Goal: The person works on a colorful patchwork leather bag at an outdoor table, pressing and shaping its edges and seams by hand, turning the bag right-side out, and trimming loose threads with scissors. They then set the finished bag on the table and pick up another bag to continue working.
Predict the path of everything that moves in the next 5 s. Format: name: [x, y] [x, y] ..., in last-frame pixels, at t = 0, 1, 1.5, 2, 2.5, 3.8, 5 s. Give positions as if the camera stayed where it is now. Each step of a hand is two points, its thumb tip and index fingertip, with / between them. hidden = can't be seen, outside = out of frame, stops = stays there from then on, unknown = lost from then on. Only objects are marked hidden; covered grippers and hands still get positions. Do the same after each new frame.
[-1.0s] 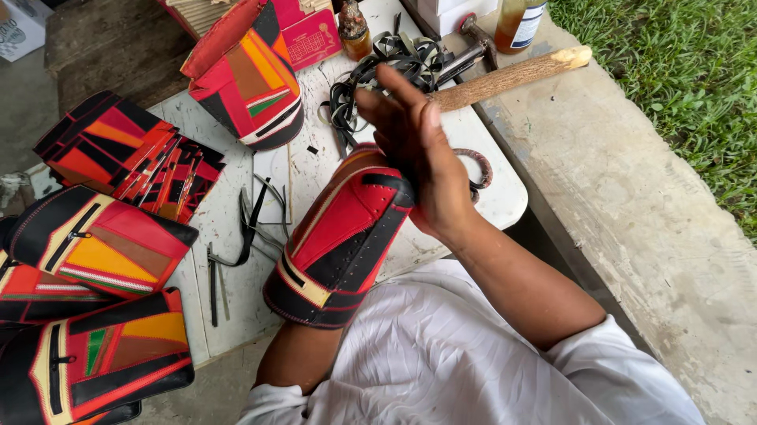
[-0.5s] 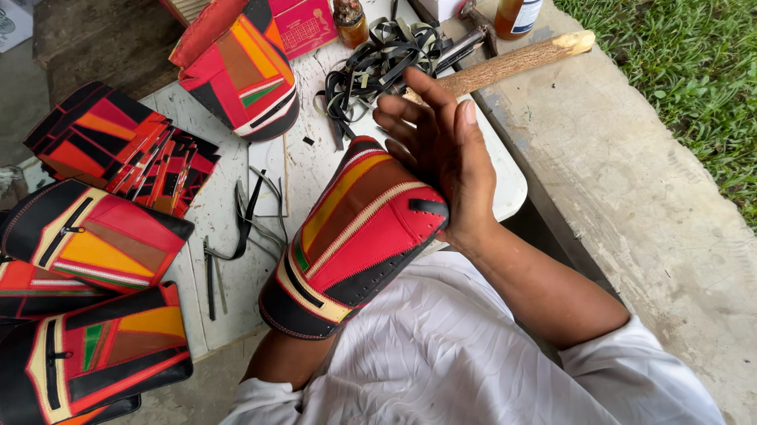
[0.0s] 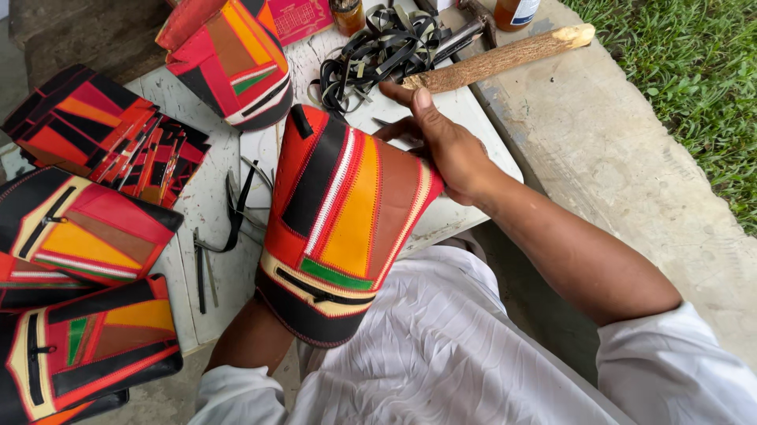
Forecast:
colorful patchwork leather bag: [341, 224] [362, 242] [331, 229] [355, 191] [386, 150] [390, 187] [372, 168]
tangle of black leather strips: [378, 57] [378, 57] [378, 57] [378, 57] [378, 57] [378, 57] [405, 34]
left hand: [335, 171]/[363, 156] [389, 177]/[418, 167] [352, 163]/[382, 155] [339, 156]/[365, 149] [344, 219]/[339, 207] [324, 104]/[318, 106] outside
right hand: [422, 93]/[381, 94] [495, 73]/[440, 46] [404, 128]/[368, 92] [412, 181]/[396, 122] [441, 137]/[423, 122] [428, 190]/[435, 117] outside/[415, 2]

